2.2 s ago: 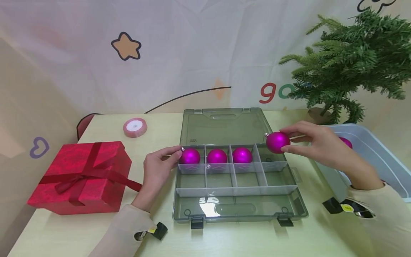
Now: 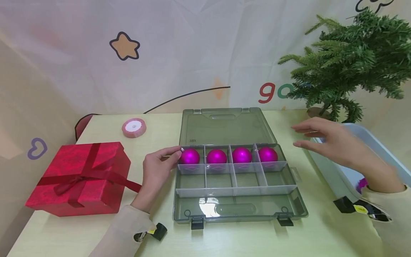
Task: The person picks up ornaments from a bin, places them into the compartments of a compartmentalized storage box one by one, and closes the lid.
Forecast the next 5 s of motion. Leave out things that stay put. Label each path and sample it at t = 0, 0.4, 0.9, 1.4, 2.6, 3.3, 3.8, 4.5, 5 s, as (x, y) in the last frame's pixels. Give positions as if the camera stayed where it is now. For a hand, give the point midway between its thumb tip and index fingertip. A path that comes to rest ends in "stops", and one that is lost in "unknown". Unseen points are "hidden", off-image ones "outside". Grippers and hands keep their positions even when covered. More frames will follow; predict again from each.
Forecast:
magenta ball ornament: (340, 146) (340, 146) (340, 146) (340, 146) (338, 146) (337, 133) (329, 125) (295, 129) (265, 140)
right hand: (291, 137) (316, 128) (330, 125) (335, 128) (334, 139) (334, 130) (327, 123) (296, 129) (269, 139)

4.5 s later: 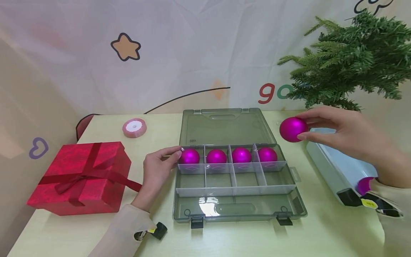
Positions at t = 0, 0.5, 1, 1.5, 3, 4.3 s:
magenta ball ornament: (293, 129) (264, 139) (230, 151) (203, 159) (191, 179) (189, 179)
right hand: (296, 129) (268, 139) (234, 149) (208, 157) (198, 169) (268, 130)

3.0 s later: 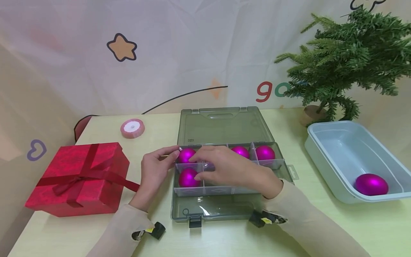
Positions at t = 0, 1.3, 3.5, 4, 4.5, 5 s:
magenta ball ornament: (371, 185) hidden hidden hidden (362, 173) (347, 147)
right hand: (196, 168) (265, 129) unknown

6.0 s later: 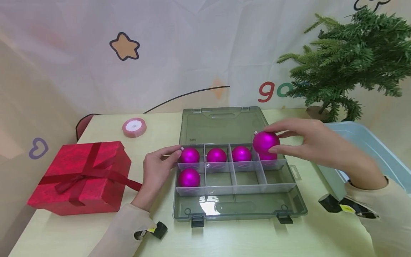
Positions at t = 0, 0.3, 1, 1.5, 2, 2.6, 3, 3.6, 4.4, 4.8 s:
magenta ball ornament: (266, 143) (248, 147) (225, 156) (222, 161) (221, 168) (221, 174) (221, 174) (220, 177) stops
right hand: (267, 142) (250, 146) (227, 153) (223, 159) (221, 166) (220, 172) (220, 173) (220, 171) (235, 151) (255, 133)

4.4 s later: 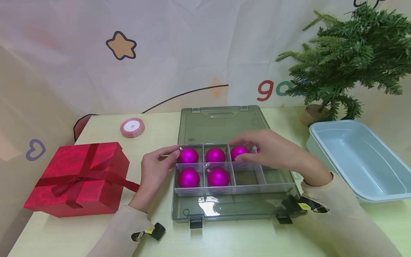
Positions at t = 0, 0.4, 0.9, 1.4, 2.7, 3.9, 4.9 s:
left hand: (183, 148) (183, 148) (183, 148) (180, 145) (180, 142) (178, 142) (177, 139)
right hand: (234, 151) (254, 133) (266, 128) (271, 132) (272, 139) (267, 137) (268, 135)

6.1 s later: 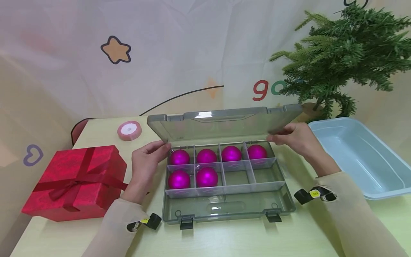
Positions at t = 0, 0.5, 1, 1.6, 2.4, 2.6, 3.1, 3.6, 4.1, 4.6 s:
gray compartment storage box with hinged lid: (226, 176) (226, 176) (225, 176) (225, 176) (224, 177) (225, 177) (224, 177) (224, 177) (224, 175) (223, 160)
left hand: (173, 142) (173, 144) (169, 143) (171, 146) (172, 151) (172, 151) (173, 152) (170, 155) (172, 154) (174, 143)
right hand: (266, 136) (268, 138) (270, 137) (268, 141) (267, 145) (267, 145) (267, 146) (269, 146) (268, 146) (264, 134)

